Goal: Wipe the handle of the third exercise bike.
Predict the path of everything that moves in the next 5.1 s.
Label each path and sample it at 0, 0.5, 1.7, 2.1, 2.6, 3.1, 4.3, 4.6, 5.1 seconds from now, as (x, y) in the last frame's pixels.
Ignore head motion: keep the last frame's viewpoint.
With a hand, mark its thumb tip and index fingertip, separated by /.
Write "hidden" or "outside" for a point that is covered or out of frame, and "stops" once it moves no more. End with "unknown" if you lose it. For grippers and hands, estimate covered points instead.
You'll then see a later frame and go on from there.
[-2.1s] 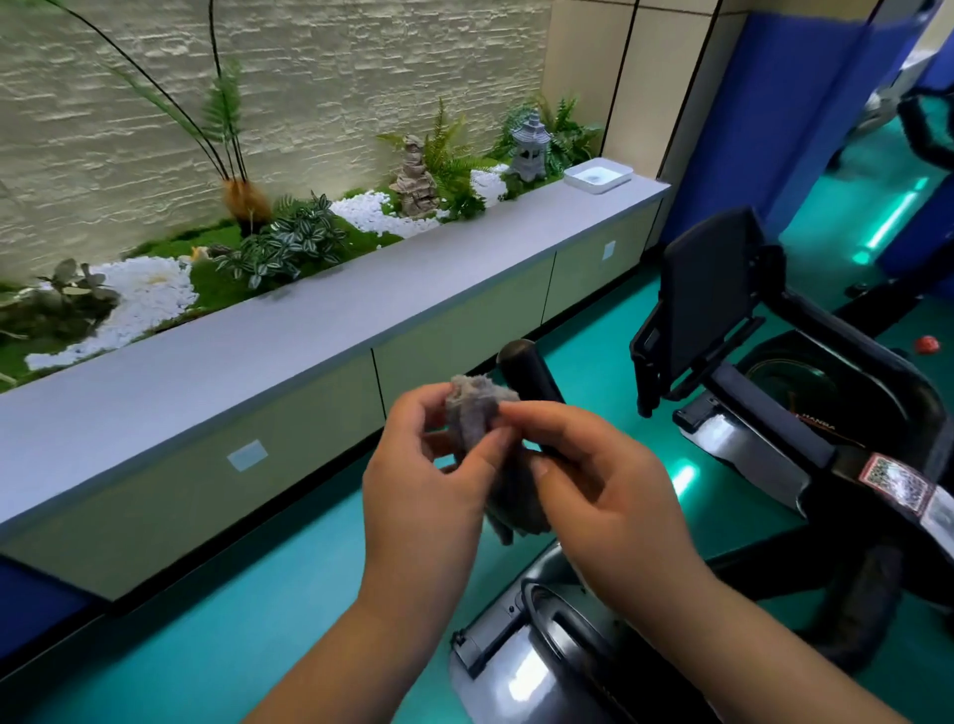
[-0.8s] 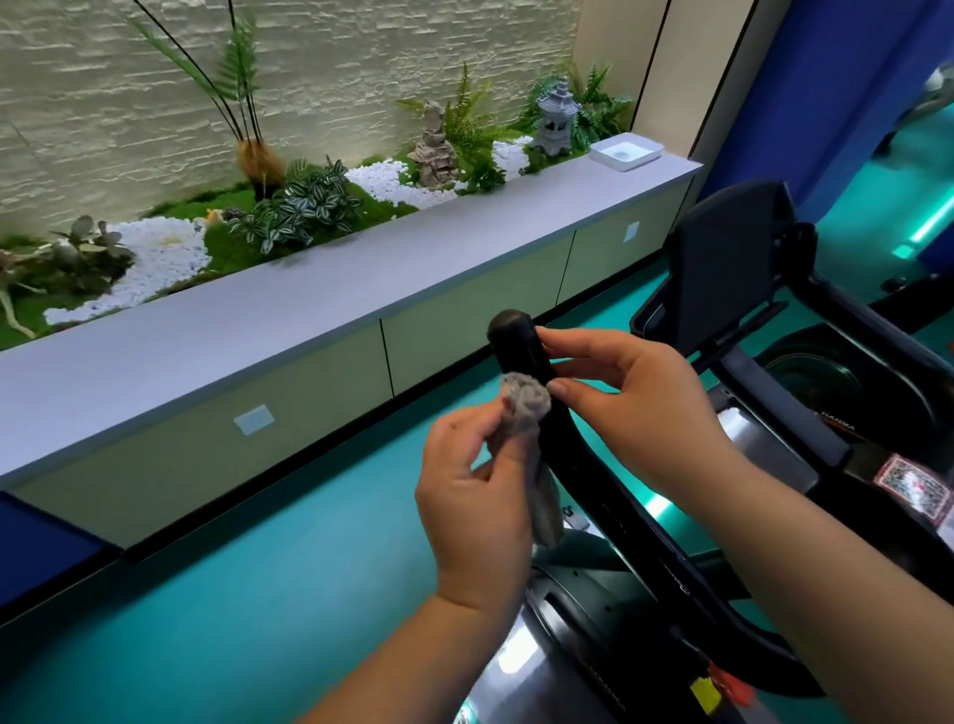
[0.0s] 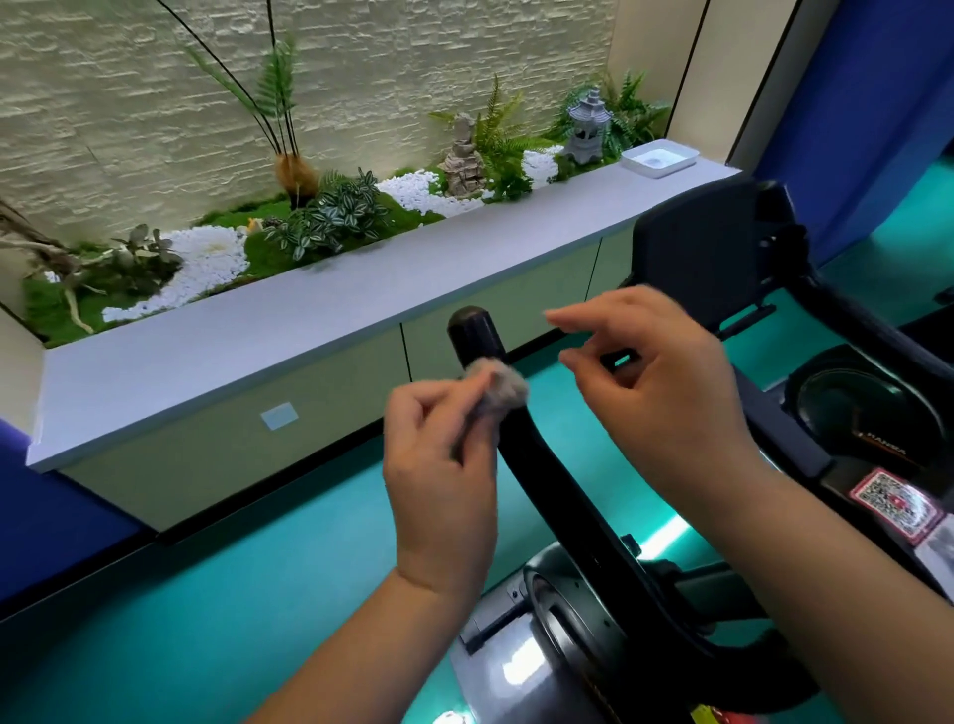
small gray cleaning cloth: (499, 390) (531, 441) (564, 446) (549, 443) (587, 493) (620, 526) (512, 508) (562, 451) (579, 463)
left hand: (491, 404)/(481, 365) (518, 444)/(517, 405) (561, 435)/(543, 413) (524, 465)/(528, 423) (563, 503)/(577, 470) (602, 527)/(614, 494) (510, 499)/(518, 484) (548, 460)/(545, 422) (592, 454)/(584, 437)
right hand: (567, 355)/(549, 311) (589, 380)/(581, 301) (590, 380)/(568, 304) stops

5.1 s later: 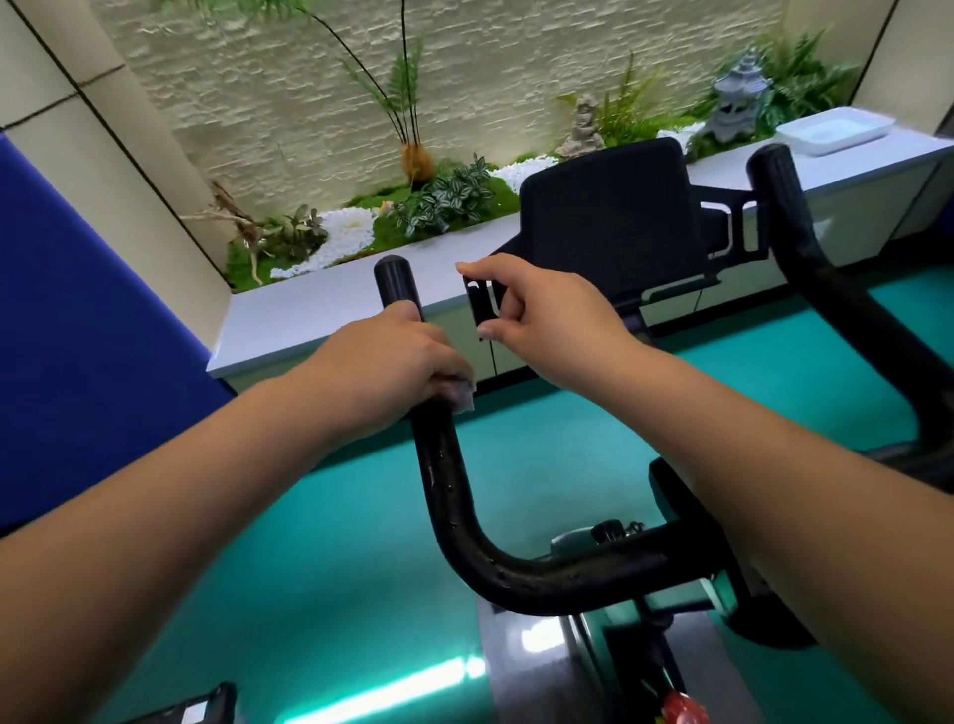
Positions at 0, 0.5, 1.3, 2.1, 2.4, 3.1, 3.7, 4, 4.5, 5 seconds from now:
small gray cleaning cloth: (461, 394) (468, 440) (480, 456) (470, 489) (458, 446) (501, 546) (524, 592) (660, 579) (690, 549) (684, 528)
left hand: (466, 386)/(479, 376) (472, 431)/(480, 429) (489, 444)/(496, 435) (462, 487)/(481, 457) (452, 440)/(472, 419) (489, 546)/(500, 519) (506, 596)/(510, 554) (643, 586)/(654, 555) (686, 556)/(692, 513) (679, 534)/(682, 502)
right hand: (477, 320)/(460, 258) (479, 320)/(461, 258) (487, 327)/(461, 258) (619, 461)/(602, 430) (652, 450)/(635, 435) (664, 459)/(645, 459) (681, 458)/(658, 461) (694, 454)/(672, 458) stops

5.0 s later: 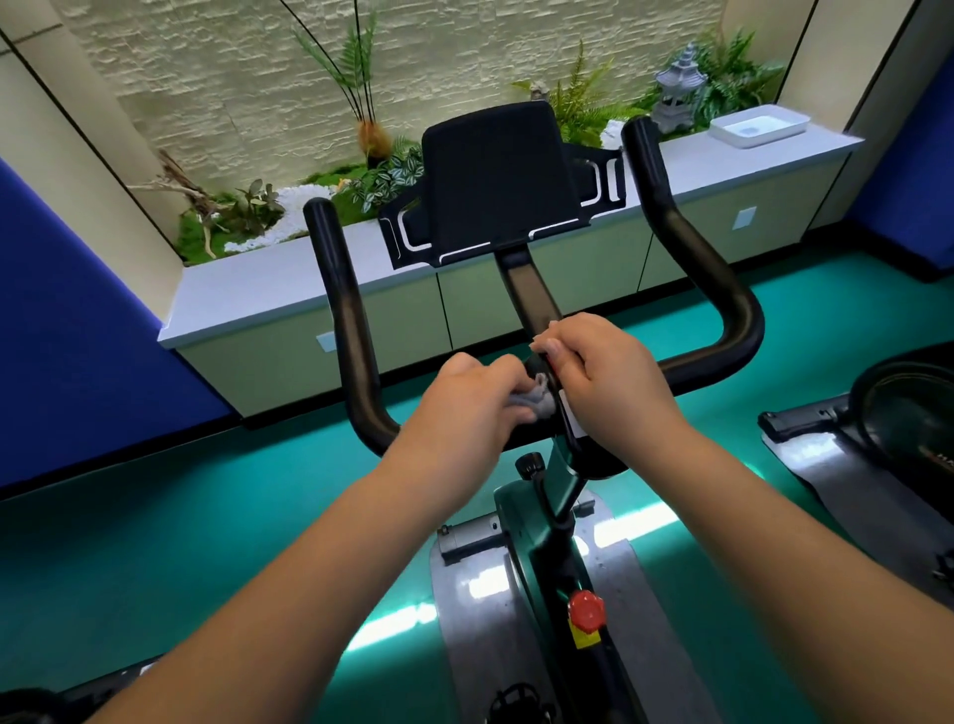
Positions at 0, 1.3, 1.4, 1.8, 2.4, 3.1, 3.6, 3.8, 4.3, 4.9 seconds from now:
small gray cleaning cloth: (534, 397) (510, 397) (464, 411) (442, 416) (381, 339) (446, 414) (506, 437) (517, 493) (526, 520) (495, 521)
left hand: (530, 401)/(534, 379) (519, 393)/(515, 387) (478, 409)/(475, 402) (437, 413)/(440, 415) (395, 333)/(397, 328) (444, 413)/(460, 403) (520, 448)/(524, 400) (537, 493)/(522, 465) (509, 462)/(496, 461) (477, 469)/(468, 460)

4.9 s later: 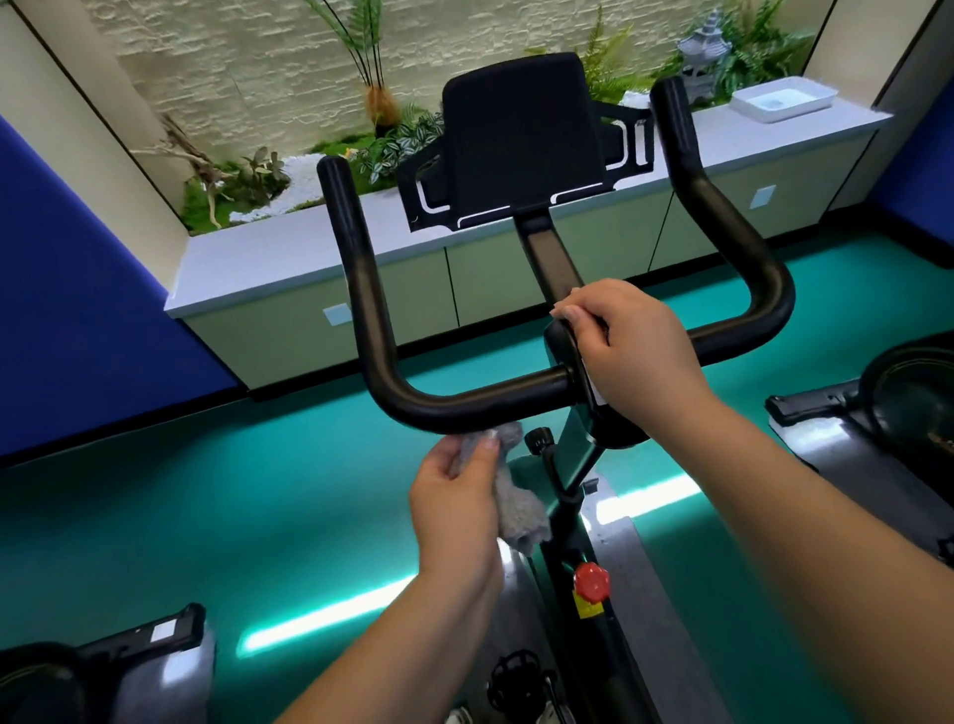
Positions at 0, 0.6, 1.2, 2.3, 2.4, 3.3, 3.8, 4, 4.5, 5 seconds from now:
small gray cleaning cloth: (511, 490) (473, 494) (419, 463) (377, 327) (384, 333) (551, 348) (551, 384) (564, 357) (509, 411) (347, 442)
left hand: (494, 437)/(484, 428) (446, 446)/(444, 433) (374, 413)/(382, 406) (394, 319)/(400, 289) (391, 326)/(405, 304) (567, 351)/(553, 307) (536, 403)/(552, 361) (557, 373)/(566, 332) (479, 450)/(518, 409) (358, 450)/(346, 401)
right hand: (571, 305)/(557, 315) (572, 305)/(558, 314) (529, 336)/(532, 339) (537, 331)/(531, 334) (538, 332)/(531, 335) (586, 303)/(562, 302) (587, 303)/(563, 304) (586, 302)/(564, 305) (586, 302)/(563, 303) (521, 343)/(489, 332)

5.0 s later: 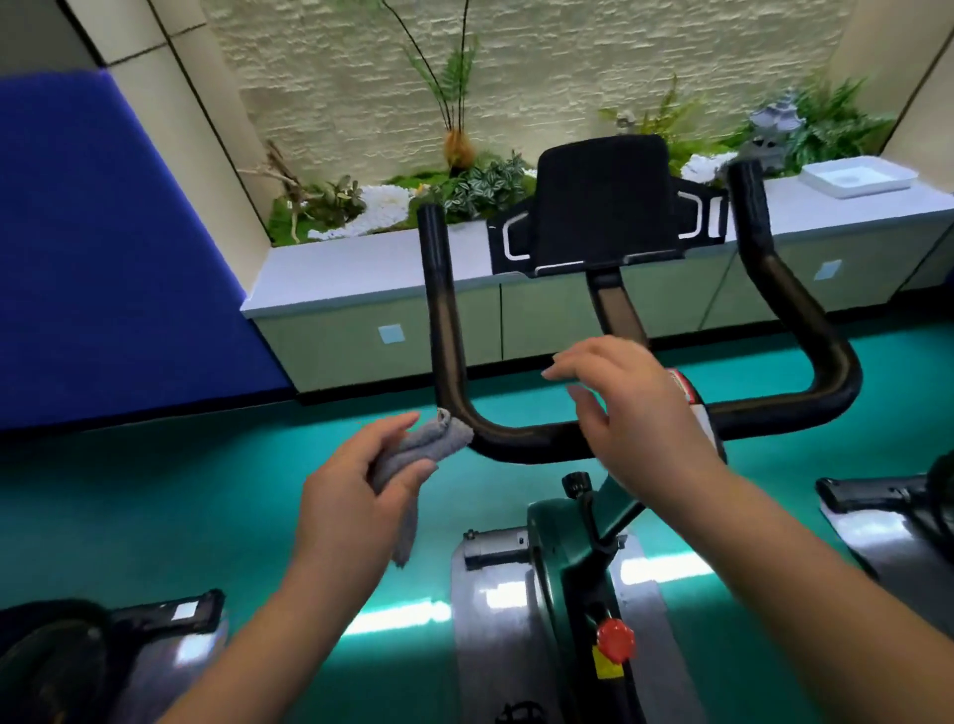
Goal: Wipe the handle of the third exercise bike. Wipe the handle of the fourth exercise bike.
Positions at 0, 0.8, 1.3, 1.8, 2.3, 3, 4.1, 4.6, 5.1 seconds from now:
small gray cleaning cloth: (417, 455) outside outside outside outside outside outside outside outside
left hand: (425, 464)/(422, 419) outside outside outside outside outside outside outside outside
right hand: (584, 388)/(556, 374) (8, 674)/outside outside outside outside outside outside outside outside

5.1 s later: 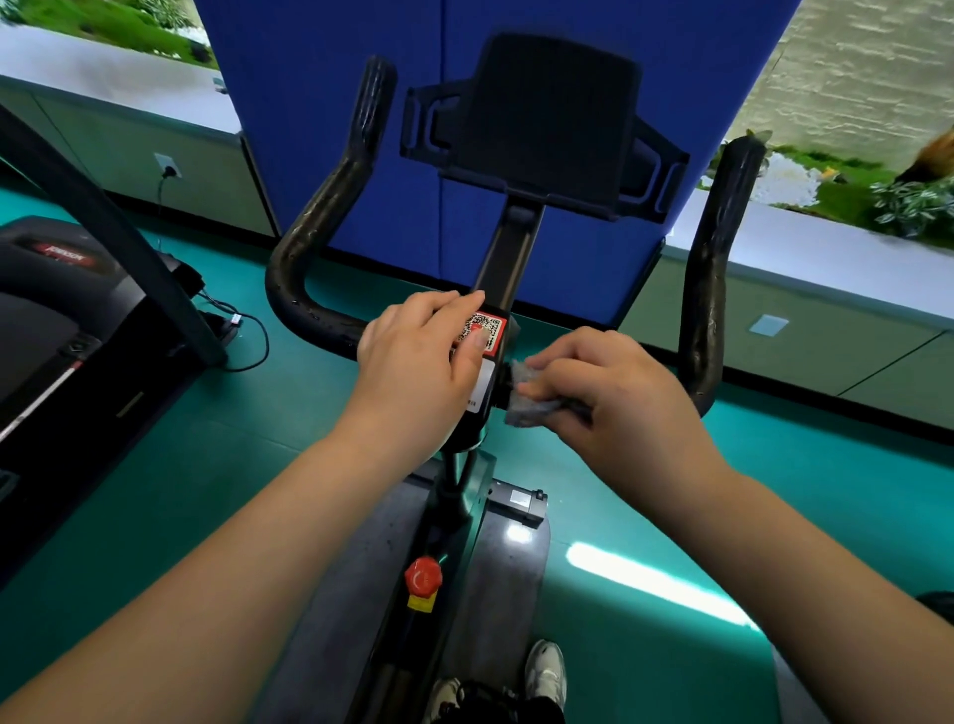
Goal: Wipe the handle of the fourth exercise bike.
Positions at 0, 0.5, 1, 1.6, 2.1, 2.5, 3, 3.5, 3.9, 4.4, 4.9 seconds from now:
small gray cleaning cloth: (532, 400) (552, 399) (579, 377) (588, 399) (560, 395) (575, 519) (562, 500) (593, 509) (638, 508) (680, 488) (696, 483)
left hand: (474, 327)/(476, 286) (474, 325)/(476, 286) (472, 327)/(475, 286) (470, 325)/(475, 289) (469, 328)/(474, 290) (470, 326)/(474, 291) (473, 325)/(477, 290) (477, 339)/(481, 305) (526, 364)/(524, 347) (519, 320)/(520, 319) (519, 319)/(516, 323)
right hand: (536, 410)/(535, 397) (546, 404)/(541, 390) (526, 368)/(554, 369) (504, 344)/(531, 356) (539, 404)/(548, 385) (545, 467)/(568, 473) (548, 433)/(578, 451) (582, 441)/(612, 457) (626, 437)/(651, 453) (683, 420)/(709, 442) (694, 415)/(724, 440)

